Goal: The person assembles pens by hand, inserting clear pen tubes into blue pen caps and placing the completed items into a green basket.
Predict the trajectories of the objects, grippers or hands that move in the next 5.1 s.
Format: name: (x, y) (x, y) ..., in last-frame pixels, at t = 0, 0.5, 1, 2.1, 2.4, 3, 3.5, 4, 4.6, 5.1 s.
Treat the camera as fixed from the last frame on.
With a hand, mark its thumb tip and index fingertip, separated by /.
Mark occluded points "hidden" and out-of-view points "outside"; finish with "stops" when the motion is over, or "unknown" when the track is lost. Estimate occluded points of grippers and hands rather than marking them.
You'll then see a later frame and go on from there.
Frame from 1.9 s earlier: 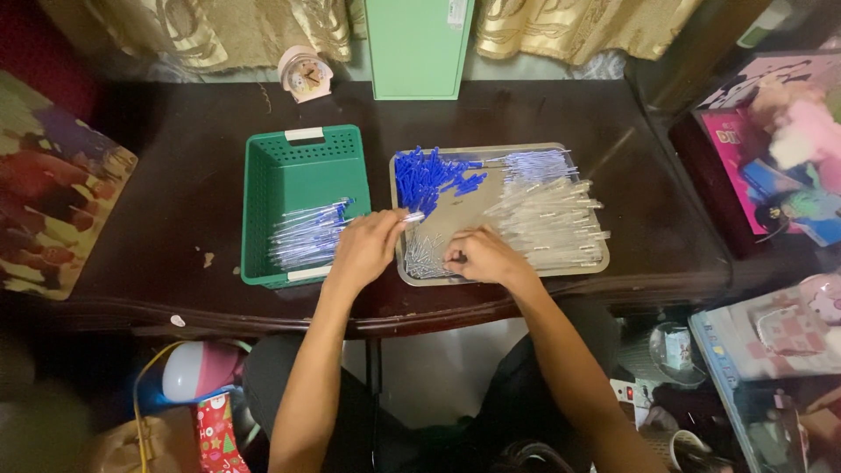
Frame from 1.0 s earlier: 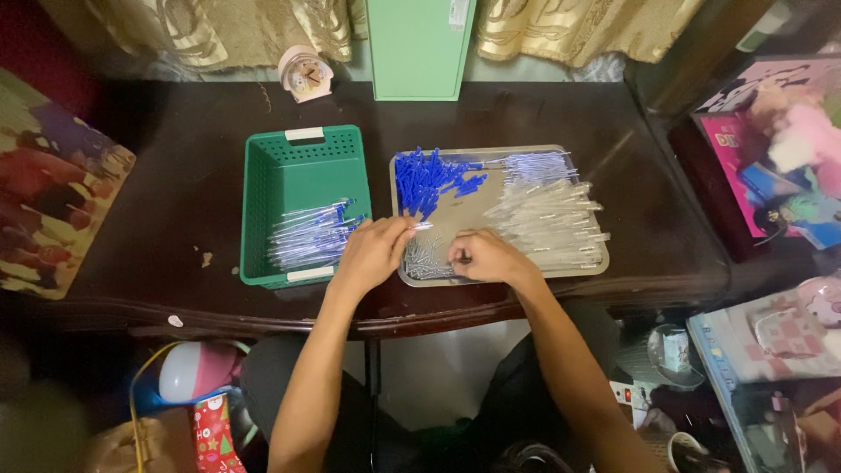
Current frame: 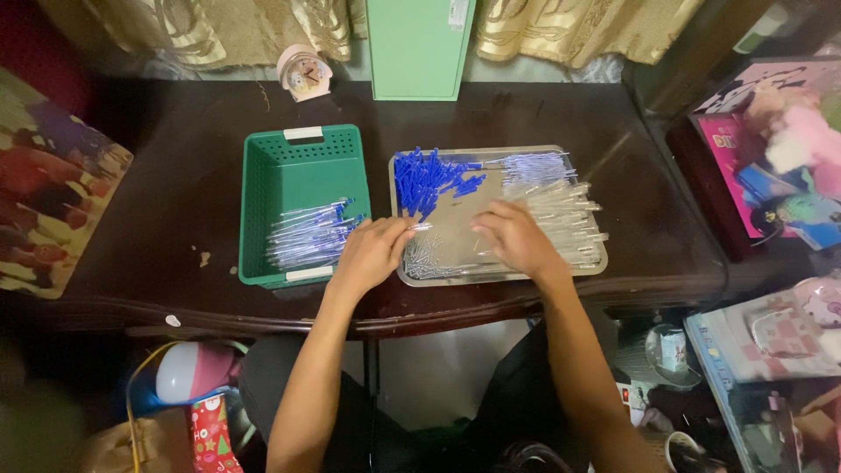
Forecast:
right hand: (476, 230)/(469, 228) (513, 234)/(510, 235) (525, 233)/(518, 231) (438, 262)/(439, 258) (436, 262)/(439, 260) (437, 258)/(437, 255) (441, 252)/(433, 250) (439, 235)/(432, 227) (439, 231)/(432, 221) (423, 234)/(416, 201)

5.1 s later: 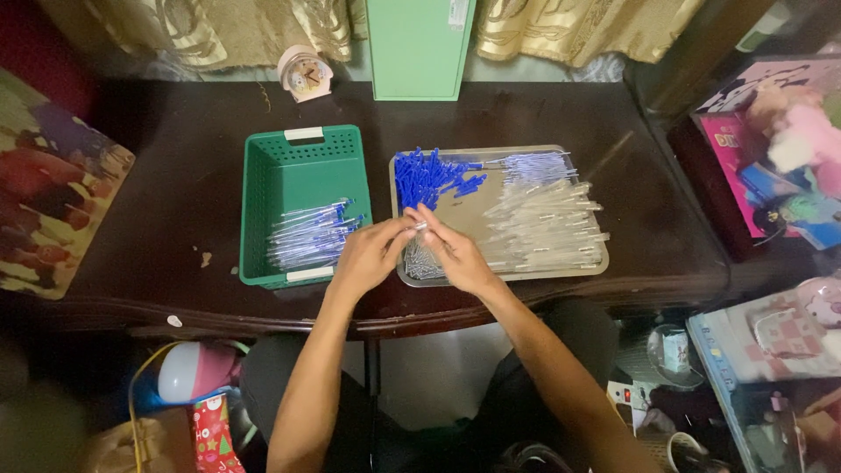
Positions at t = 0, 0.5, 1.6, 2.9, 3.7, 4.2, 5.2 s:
thin ink refill: hidden hidden hidden (439, 212) (428, 225) (418, 226) hidden
right hand: (422, 235)/(415, 202) (453, 218)/(447, 188) (522, 166)/(525, 167) (447, 214)/(436, 213) (435, 227)/(426, 225) (411, 244)/(396, 226) (436, 185)/(425, 169)

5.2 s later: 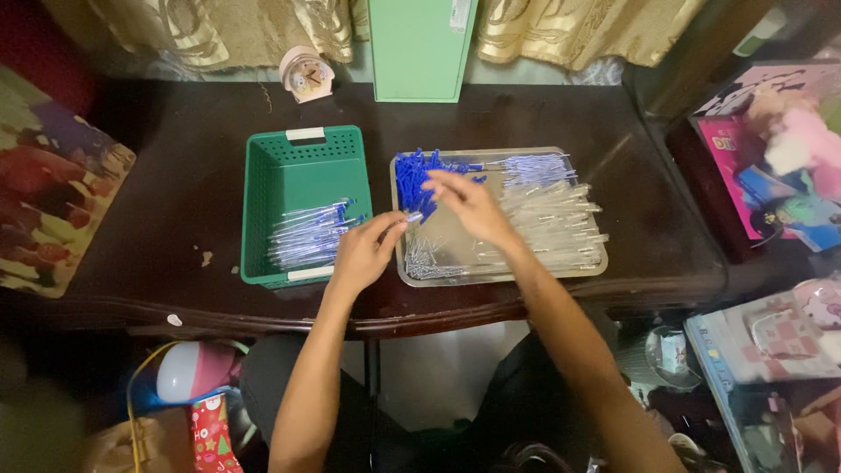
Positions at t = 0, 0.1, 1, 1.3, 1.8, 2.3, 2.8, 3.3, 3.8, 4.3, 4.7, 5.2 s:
clear pen barrel: (409, 219) (409, 220) (410, 222) (409, 222) (410, 222) (411, 226) (413, 228) (413, 228) (413, 232) (414, 234) stops
blue pen cap: hidden hidden hidden hidden hidden (456, 219) (442, 224) (445, 224) (441, 229) (431, 232) (423, 239) (420, 239)
left hand: (405, 225)/(408, 217) (403, 224)/(407, 218) (406, 228)/(408, 221) (406, 227)/(410, 220) (406, 228)/(410, 220) (410, 230)/(414, 225) (412, 233)/(417, 228) (411, 232)/(416, 225) (412, 236)/(416, 230) stops
right hand: (436, 187)/(425, 171) (446, 181)/(438, 163) (464, 185)/(466, 186) (462, 184)/(467, 185) (459, 190)/(453, 167) (450, 221)/(454, 215) (434, 224)/(441, 224) (440, 221)/(447, 222) (426, 230)/(437, 226) (438, 226)/(432, 239) (428, 237)/(422, 244) (425, 238)/(412, 230)

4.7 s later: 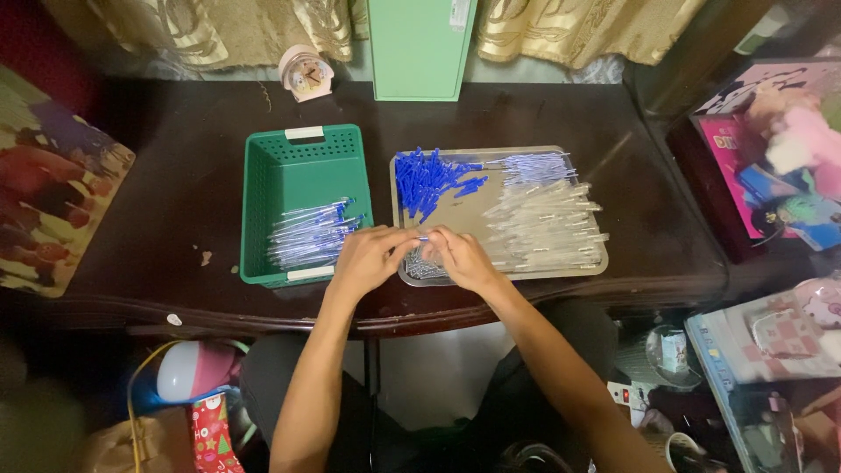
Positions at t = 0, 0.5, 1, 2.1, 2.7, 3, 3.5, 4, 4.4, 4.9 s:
clear pen barrel: (414, 238) (412, 238) (410, 235) (291, 232) hidden hidden hidden hidden hidden hidden
left hand: (416, 242)/(424, 238) (413, 241)/(420, 234) (408, 238)/(415, 231) (327, 227)/(332, 226) (348, 222)/(360, 211) (510, 240)/(524, 224) (489, 259)/(489, 247) (490, 262)/(486, 262) (491, 270)/(487, 273) (453, 259)/(463, 256)
right hand: (429, 236)/(423, 243) (427, 237)/(413, 229) (430, 233)/(422, 226) (486, 200)/(485, 182) (549, 183)/(548, 175) (576, 181)/(579, 172) (581, 185)/(582, 177) stops

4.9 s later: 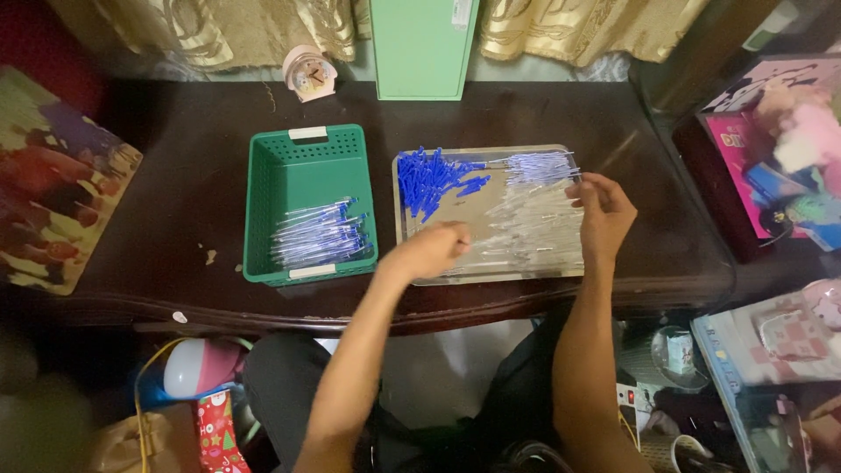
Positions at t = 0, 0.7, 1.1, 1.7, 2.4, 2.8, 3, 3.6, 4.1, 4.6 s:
clear pen barrel: (473, 242) (379, 213) (382, 216) (384, 219) (388, 221) (405, 227) stops
small metal spring: hidden hidden hidden hidden hidden (442, 230) (442, 227) (428, 227) (421, 224) (419, 225)
left hand: (456, 255)/(465, 252) (385, 218)/(386, 210) (390, 220)/(391, 212) (387, 225)/(385, 221) (390, 227)/(389, 222) (408, 234)/(407, 231) stops
right hand: (583, 185)/(585, 175) (438, 260)/(434, 246) (434, 260)/(432, 255) (432, 263)/(433, 259) (441, 245)/(435, 236) (446, 230)/(440, 213) (448, 233)/(439, 215) (440, 221)/(440, 214) (433, 222)/(437, 217) (424, 227)/(420, 220)

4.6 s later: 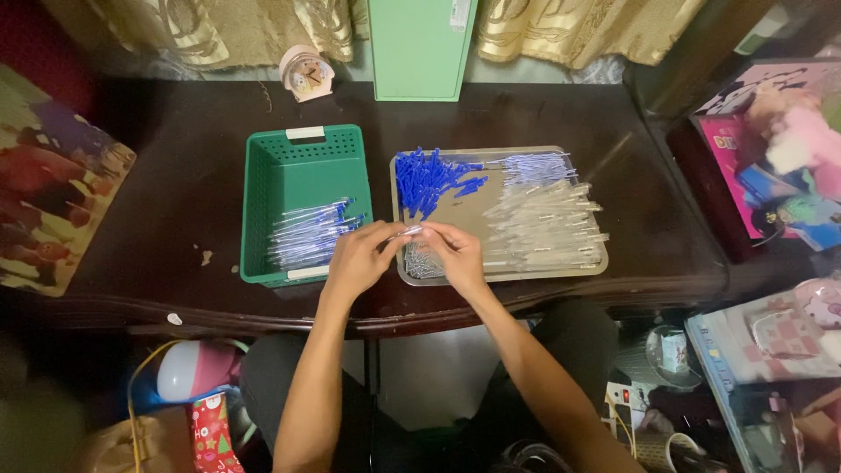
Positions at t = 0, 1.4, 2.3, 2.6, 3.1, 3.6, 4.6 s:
thin ink refill: hidden hidden hidden hidden hidden (470, 185) (424, 224)
right hand: (423, 231)/(419, 224) (525, 170)/(522, 168) (524, 164)/(525, 167) (522, 165)/(526, 167) (527, 163)/(520, 160) (462, 189)/(458, 188) (430, 223)/(422, 224)

